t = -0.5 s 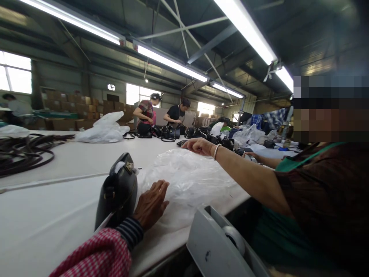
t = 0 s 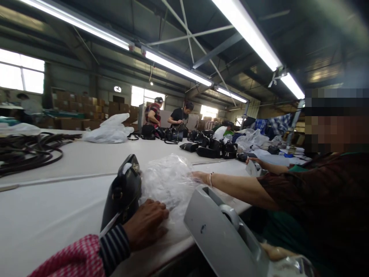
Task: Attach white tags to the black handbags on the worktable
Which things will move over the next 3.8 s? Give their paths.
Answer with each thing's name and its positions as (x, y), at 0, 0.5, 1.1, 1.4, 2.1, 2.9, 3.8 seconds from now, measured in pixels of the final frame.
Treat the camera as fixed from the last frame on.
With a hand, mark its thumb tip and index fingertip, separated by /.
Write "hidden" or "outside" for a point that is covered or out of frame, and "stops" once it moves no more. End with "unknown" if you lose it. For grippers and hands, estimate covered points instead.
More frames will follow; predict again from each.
grey tape dispenser: hidden hidden (204, 195) (208, 211) (179, 208) (177, 211) (174, 207)
clear plastic bag: (170, 189) (171, 195) (175, 197) (178, 190) (185, 177) (178, 179) (175, 167)
left hand: (163, 220)/(168, 220) (165, 209)/(175, 183) (164, 201)/(157, 174) (173, 174)/(169, 176) (181, 138)/(186, 137) (169, 144)/(173, 140) (157, 140)/(160, 133)

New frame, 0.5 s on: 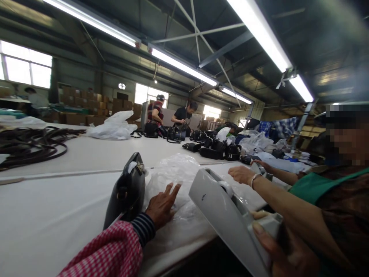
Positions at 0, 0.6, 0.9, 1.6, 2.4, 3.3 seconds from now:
grey tape dispenser: hidden (210, 198) (214, 215) (184, 210) (181, 213) (178, 209)
clear plastic bag: (176, 196) (180, 199) (183, 192) (192, 179) (185, 181) (180, 167)
left hand: (169, 210)/(180, 184) (169, 202)/(162, 174) (179, 174)/(175, 177) (190, 138)/(194, 138) (177, 144)/(180, 140) (164, 139)/(167, 132)

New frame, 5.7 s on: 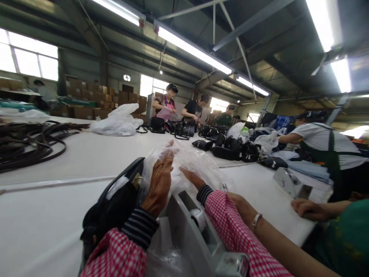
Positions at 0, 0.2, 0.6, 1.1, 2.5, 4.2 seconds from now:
grey tape dispenser: (199, 237) (199, 237) (199, 237) (201, 240) (221, 211) hidden
clear plastic bag: (184, 185) (187, 185) (195, 201) (195, 207) (184, 236) (167, 247)
black handbag: (114, 204) (114, 204) (114, 204) (114, 204) (114, 204) (107, 215)
left hand: (171, 151)/(173, 143) (173, 151)/(175, 143) (177, 156)/(180, 151) (180, 176)/(182, 179) (193, 210)/(188, 215) (67, 243)/(97, 203)

